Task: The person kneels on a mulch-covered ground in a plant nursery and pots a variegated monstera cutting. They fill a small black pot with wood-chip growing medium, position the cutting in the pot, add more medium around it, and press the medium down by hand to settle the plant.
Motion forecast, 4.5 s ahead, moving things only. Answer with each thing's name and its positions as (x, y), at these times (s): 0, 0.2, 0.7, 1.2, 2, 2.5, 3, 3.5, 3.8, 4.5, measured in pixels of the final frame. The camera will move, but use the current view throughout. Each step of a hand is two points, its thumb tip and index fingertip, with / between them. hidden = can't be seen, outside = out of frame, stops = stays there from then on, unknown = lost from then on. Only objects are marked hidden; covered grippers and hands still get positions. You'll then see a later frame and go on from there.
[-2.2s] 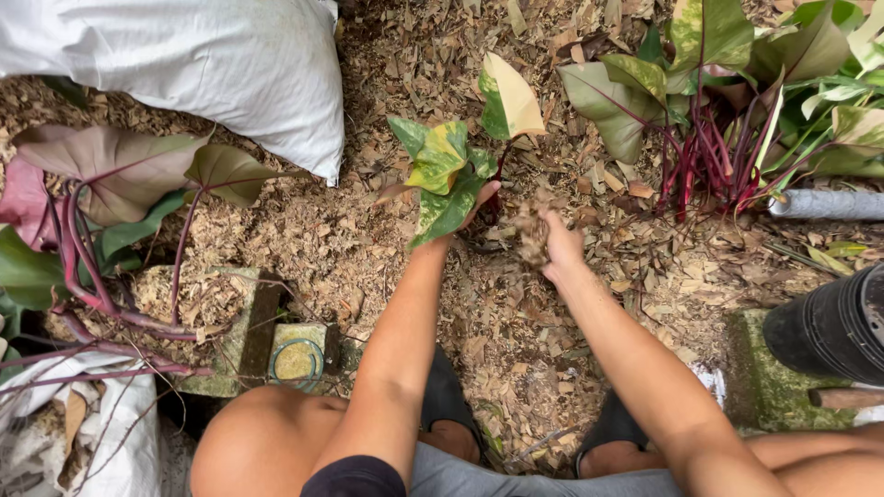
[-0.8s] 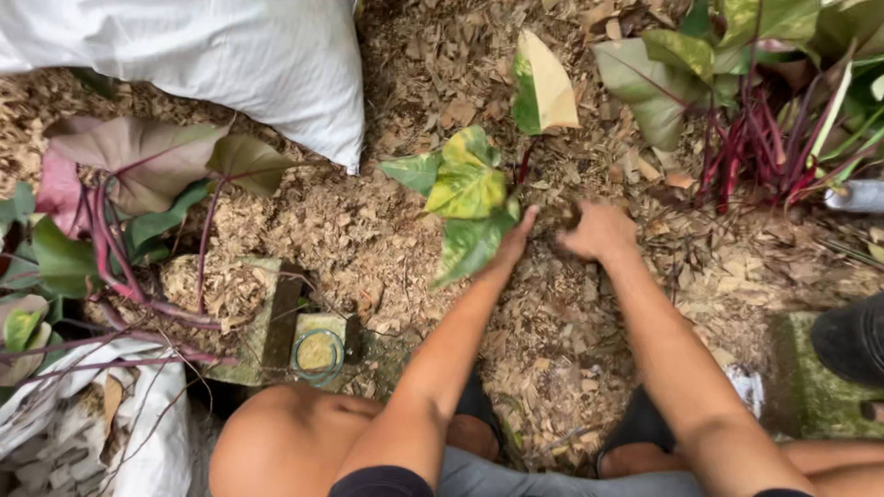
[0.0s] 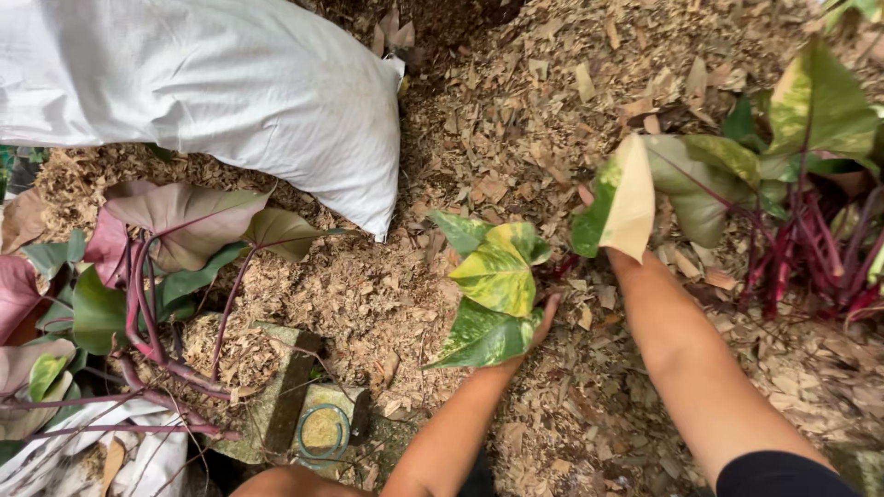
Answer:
left hand: (563, 298)/(547, 268) (557, 298)/(530, 260) (569, 303)/(543, 260) (564, 310)/(540, 268) (523, 295)/(508, 269) (515, 284)/(501, 262) (515, 280)/(506, 258) (515, 273)/(510, 253) (511, 292)/(506, 274) (535, 329)/(511, 346)
right hand: (566, 197)/(566, 170) (567, 239)/(567, 212) (597, 294)/(599, 256) (542, 223)/(533, 196) (589, 305)/(620, 286) (615, 282)/(628, 266) (584, 236)/(581, 214) (573, 279)/(552, 268) (570, 299)/(574, 284) (549, 339)/(567, 339)

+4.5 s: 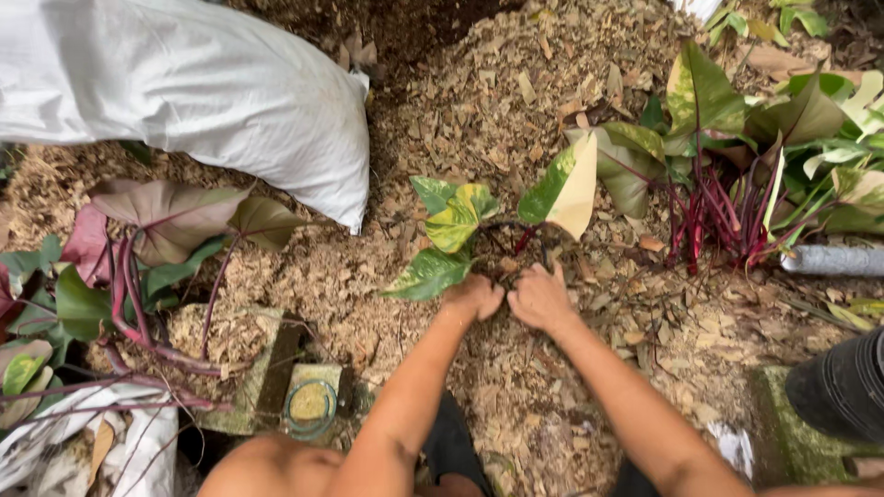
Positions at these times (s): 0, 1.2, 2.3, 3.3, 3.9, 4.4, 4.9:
variegated philodendron in black pot: (507, 246) (497, 243) (508, 253) (510, 256) (506, 255) (513, 254) (437, 237)
left hand: (499, 285)/(480, 304) (475, 237)/(471, 220) (493, 278)/(493, 291) (519, 285)/(491, 286) (477, 283)/(484, 283) (495, 265)/(501, 269) (401, 253)/(408, 253)
right hand: (512, 291)/(527, 291) (521, 230)/(520, 222) (509, 296)/(520, 282) (559, 253)/(558, 249) (573, 247)/(607, 237) (535, 261)/(540, 252) (483, 239)/(485, 211)

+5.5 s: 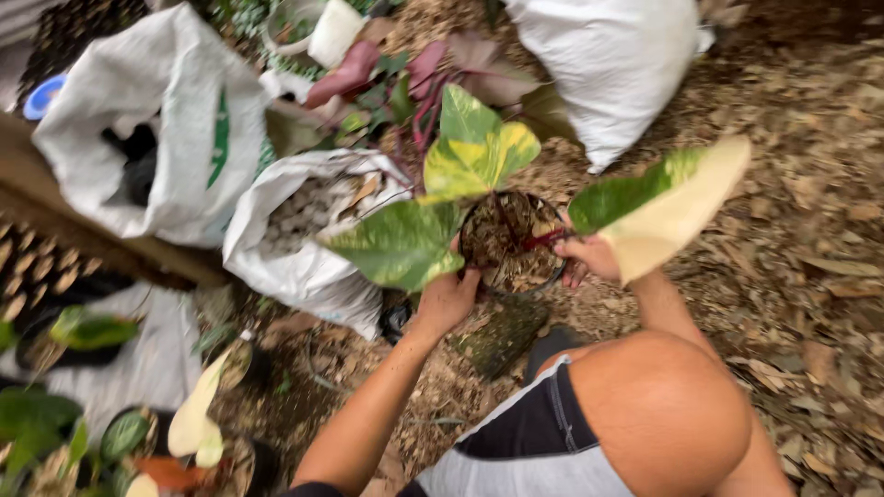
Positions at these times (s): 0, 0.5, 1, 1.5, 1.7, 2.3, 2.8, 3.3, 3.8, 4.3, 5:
variegated philodendron in black pot: (511, 239) (260, 310) (255, 393) (247, 384) (247, 384) (247, 384) hidden hidden hidden hidden hidden
left hand: (473, 270)/(464, 235) (309, 328)/(290, 296) (290, 410)/(282, 406) (287, 425)/(289, 424) (303, 429)/(318, 420) (447, 254)/(458, 257) (748, 261)/(751, 242) (721, 382)/(727, 379) (678, 401)/(682, 397) outside outside
right hand: (558, 257)/(557, 234) (435, 234)/(425, 227) (490, 215)/(468, 207) (494, 228)/(472, 223) (499, 226)/(477, 220) (612, 217)/(615, 231) (870, 349)/(878, 345) outside outside outside outside

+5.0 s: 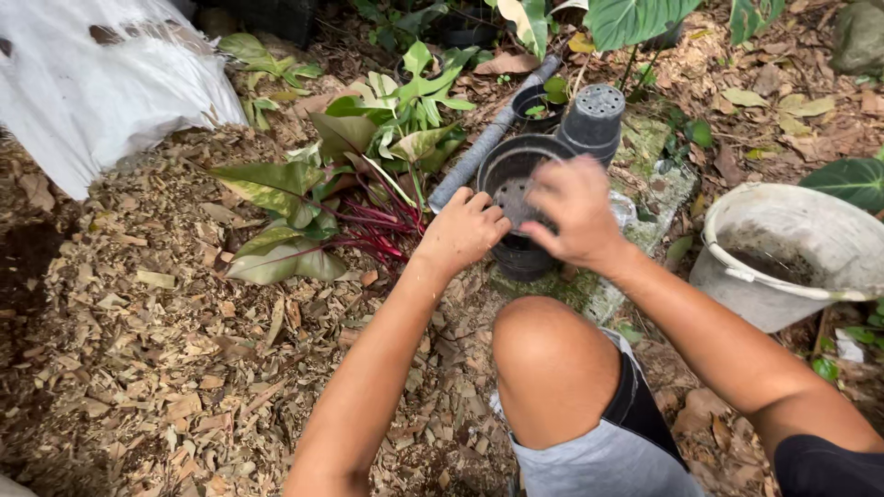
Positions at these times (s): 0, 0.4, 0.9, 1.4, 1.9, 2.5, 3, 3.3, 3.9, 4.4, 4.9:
small black plastic pot: (525, 182) (375, 238) (279, 426) (282, 438) (279, 436) (288, 431) (282, 433) (283, 434) (278, 435) (280, 431) (287, 436)
left hand: (490, 230)/(495, 227) (376, 300)/(356, 249) (251, 456)/(247, 467) (258, 464)/(238, 464) (255, 461)/(232, 463) (268, 455)/(252, 458) (265, 455)/(240, 463) (269, 455)/(241, 464) (267, 452)/(241, 457) (262, 449)/(243, 442) (257, 465)/(246, 443)
right hand: (526, 226)/(538, 199) (426, 217)/(418, 218) (295, 372)/(316, 364) (285, 345)/(262, 331) (239, 321)/(240, 281) (255, 379)/(240, 337) (286, 377)/(281, 359) (182, 345)/(210, 330) (291, 369)/(257, 354) (323, 357)/(288, 356) (255, 432)/(228, 400)

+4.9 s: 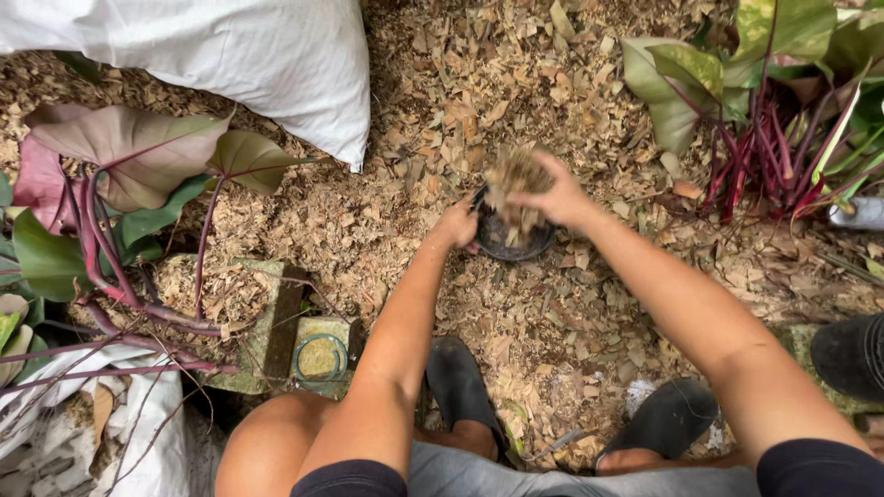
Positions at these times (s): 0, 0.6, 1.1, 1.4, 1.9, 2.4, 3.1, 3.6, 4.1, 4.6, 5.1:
small black plastic pot: (512, 225) (518, 218) (515, 224) (507, 222) (509, 219) (507, 219) (517, 206) (525, 219) stops
variegated monstera cutting: (849, 138) (849, 138) (849, 138) (849, 138) (849, 138) (849, 138) (849, 138) (849, 138) (849, 138) outside outside
left hand: (472, 214)/(476, 191) (501, 237)/(484, 233) (522, 273)/(475, 264) (521, 289)/(494, 265) (532, 280)/(479, 259) (507, 279)/(478, 258) (524, 235)/(507, 175) (546, 255)/(522, 181) stops
right hand: (508, 198)/(515, 156) (507, 219)/(505, 217) (524, 212)/(517, 191) (505, 221)/(498, 208) (544, 148)/(548, 131) (516, 236)/(515, 228) (524, 227)/(518, 220) (729, 179)/(723, 171) outside (840, 177)/(841, 180) outside

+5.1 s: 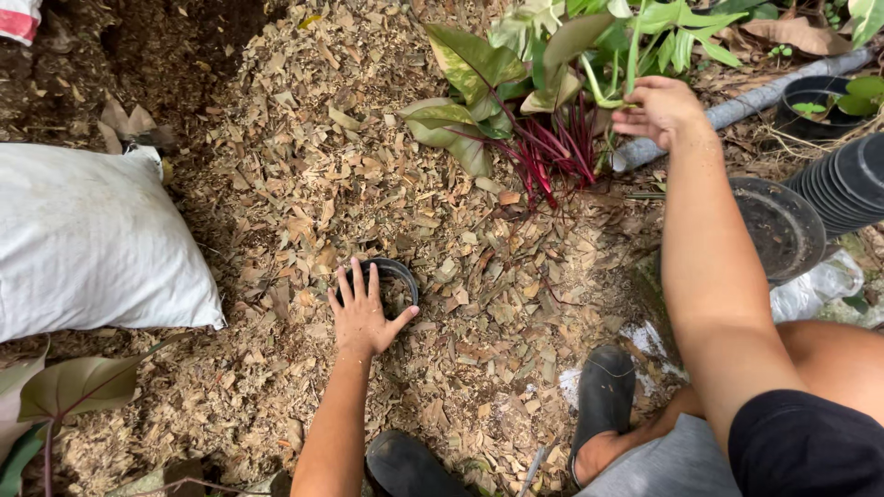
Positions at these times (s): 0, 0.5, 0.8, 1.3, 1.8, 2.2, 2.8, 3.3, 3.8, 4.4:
small black plastic pot: (383, 293) (381, 292) (377, 300) (377, 300) (377, 300) (377, 300) (377, 300) (380, 299) (365, 293) (347, 290)
variegated monstera cutting: (608, 41) outside (345, 74) (271, 226) (345, 205) (284, 223) (327, 237) (358, 222) (376, 215) (370, 226)
left hand: (418, 309)/(369, 262) (417, 308)/(366, 259) (381, 234)/(313, 195) (289, 251)/(234, 223) (322, 253)/(293, 229) (337, 271)/(305, 243) (352, 306)/(323, 275) (364, 316)/(352, 307) (370, 309)/(359, 305) (361, 305)/(350, 305)
right hand: (633, 97)/(627, 85) (619, 63)/(627, 22) (422, 198)/(415, 172) (371, 267)/(358, 255) (356, 273)/(346, 242) (381, 265)/(355, 258) (366, 302)/(387, 295) (386, 293)/(379, 284) (391, 280)/(382, 269) (372, 233)/(359, 212)

